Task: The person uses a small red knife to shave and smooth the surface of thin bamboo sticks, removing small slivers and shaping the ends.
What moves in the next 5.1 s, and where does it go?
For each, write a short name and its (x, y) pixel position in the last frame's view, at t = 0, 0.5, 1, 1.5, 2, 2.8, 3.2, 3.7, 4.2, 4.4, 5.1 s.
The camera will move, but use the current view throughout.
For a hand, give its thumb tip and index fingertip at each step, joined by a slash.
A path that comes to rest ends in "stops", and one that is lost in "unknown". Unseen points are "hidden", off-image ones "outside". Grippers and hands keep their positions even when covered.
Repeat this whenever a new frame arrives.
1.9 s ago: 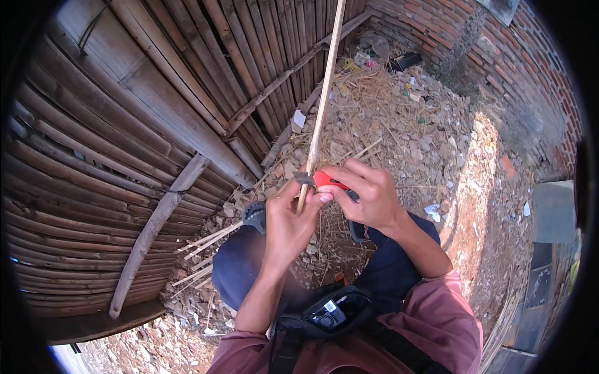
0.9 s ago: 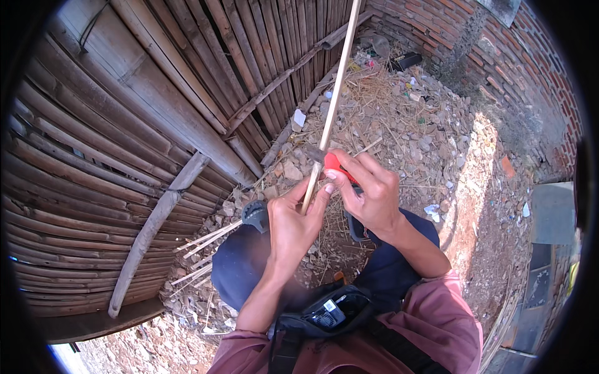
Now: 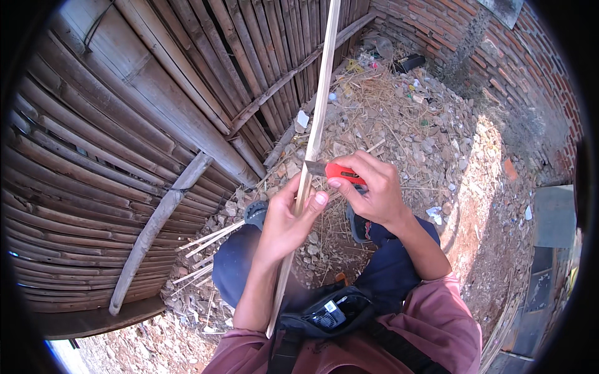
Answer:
long thin bamboo stick: (308, 168) (312, 166) (311, 166) (310, 167) (313, 167) (313, 165) (321, 168) (311, 166) stops
small red utility knife: (336, 171) (328, 178) (327, 179) (328, 180) (327, 181) (327, 175) (337, 161) (333, 176) (331, 178) (331, 181) (325, 183)
left hand: (328, 193)/(322, 174) (326, 191)/(323, 174) (325, 191)/(316, 166) (331, 195)/(322, 171) (332, 195)/(327, 177) (326, 189)/(321, 175) (332, 189)/(320, 171) (322, 190)/(309, 165) (326, 192)/(313, 170) (328, 194)/(314, 171) (329, 192)/(314, 166)
right hand: (331, 183)/(336, 165) (327, 189)/(330, 174) (325, 191)/(328, 176) (328, 190)/(329, 175) (328, 192)/(328, 177) (327, 185)/(329, 170) (331, 169)/(340, 157) (327, 184)/(334, 172) (328, 189)/(332, 177) (328, 191)/(331, 178) (326, 192)/(326, 178)

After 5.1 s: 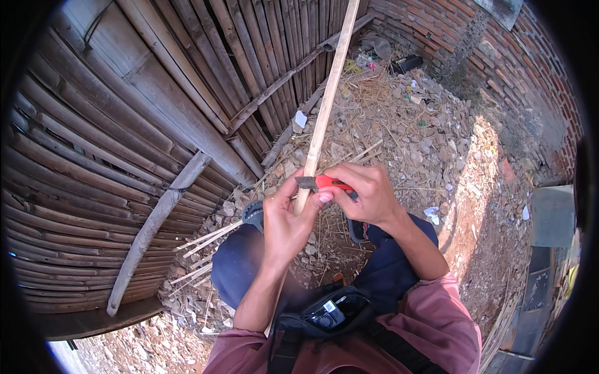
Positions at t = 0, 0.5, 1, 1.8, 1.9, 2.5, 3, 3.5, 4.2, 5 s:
small red utility knife: (326, 182) (326, 177) (351, 154) (329, 183) (328, 183) (326, 174) (335, 172) (327, 186) (327, 169) (325, 186)
left hand: (330, 191)/(314, 165) (326, 187)/(320, 174) (320, 182)/(311, 169) (334, 194)/(315, 186) (334, 192)/(314, 186) (324, 183)/(313, 186) (329, 191)/(312, 192) (329, 199)/(316, 193) (323, 183)/(313, 183) (335, 201)/(322, 195)
right hand: (326, 192)/(327, 178) (324, 187)/(328, 173) (341, 161)/(347, 152) (327, 191)/(329, 179) (327, 191)/(328, 178) (325, 183)/(329, 168) (330, 182)/(334, 168) (326, 195)/(326, 181) (325, 179)/(328, 165) (324, 197)/(326, 180)

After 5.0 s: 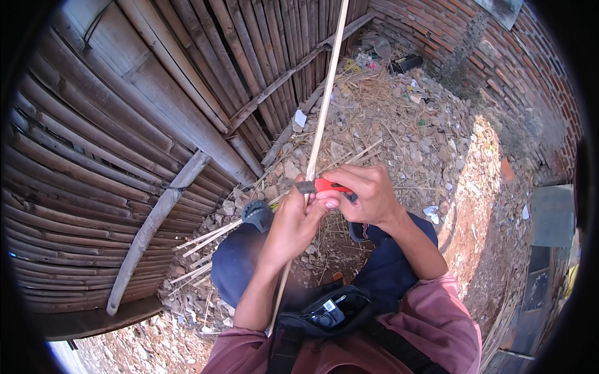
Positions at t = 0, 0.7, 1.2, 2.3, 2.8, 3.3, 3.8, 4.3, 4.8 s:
long thin bamboo stick: (311, 171) (304, 173) (312, 169) (313, 180) (328, 201) (299, 178) (308, 174) (308, 176) (306, 171)
small red utility knife: (325, 185) (327, 169) (328, 178) (350, 133) (409, 81) (385, 101) (325, 186) (324, 188) (322, 181)
left hand: (335, 200)/(321, 194) (323, 183)/(309, 193) (331, 190)/(317, 188) (327, 194)/(314, 201) (337, 219)/(318, 225) (302, 191)/(296, 192) (334, 201)/(311, 192) (330, 199)/(313, 189) (323, 192)/(308, 189)
right hand: (323, 196)/(325, 179) (323, 177)/(326, 164) (328, 188)/(326, 173) (344, 139)/(350, 130) (400, 72)/(399, 74) (383, 106)/(378, 110) (322, 197)/(325, 182) (323, 196)/(323, 184) (320, 192)/(322, 176)

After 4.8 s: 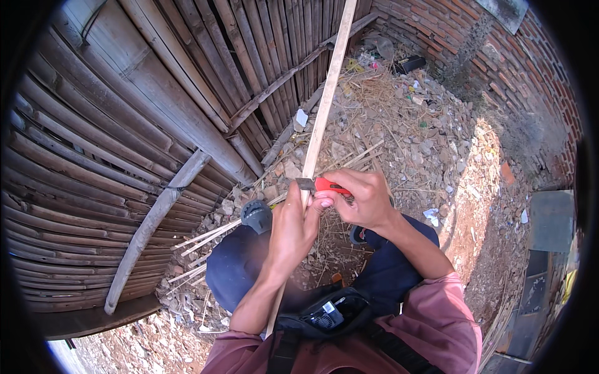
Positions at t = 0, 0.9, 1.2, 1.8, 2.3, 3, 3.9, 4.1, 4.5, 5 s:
left hand: (325, 196)/(309, 192) (332, 199)/(311, 194) (328, 195)/(307, 195) (325, 188)/(308, 189) (322, 191)/(311, 186) (318, 187)/(305, 187) stops
right hand: (322, 195)/(324, 179) (328, 197)/(325, 182) (326, 193)/(323, 179) (322, 186)/(321, 172) (325, 190)/(323, 178) (321, 187)/(321, 172) stops

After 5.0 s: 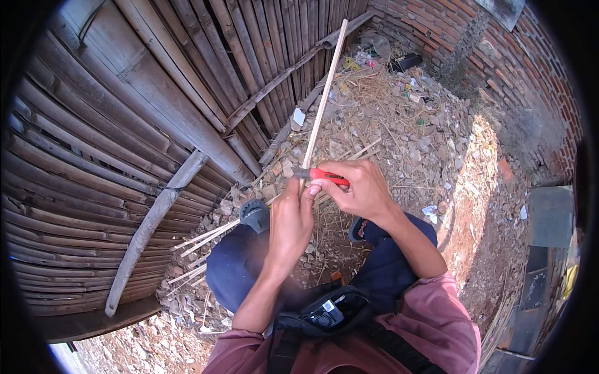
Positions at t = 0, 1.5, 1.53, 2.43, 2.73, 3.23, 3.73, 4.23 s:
long thin bamboo stick: (305, 166) (300, 171) (300, 171) (309, 210) (294, 234) (299, 195) (301, 190) (298, 174)
small red utility knife: (320, 175) (317, 164) (317, 164) (378, 92) (404, 103) (395, 94) (338, 161) (314, 185)
left hand: (313, 185)/(307, 182) (302, 182)/(300, 180) (302, 182)/(300, 180) (308, 222)/(306, 223) (295, 242)/(295, 245) (296, 201)/(306, 218) (321, 198)/(315, 198) (311, 196)/(297, 198)
right hand: (319, 183)/(320, 171) (315, 173)/(319, 160) (315, 172)/(319, 159) (371, 88)/(374, 85) (397, 103)/(400, 106) (393, 96)/(385, 96) (334, 167)/(334, 159) (313, 194)/(316, 182)

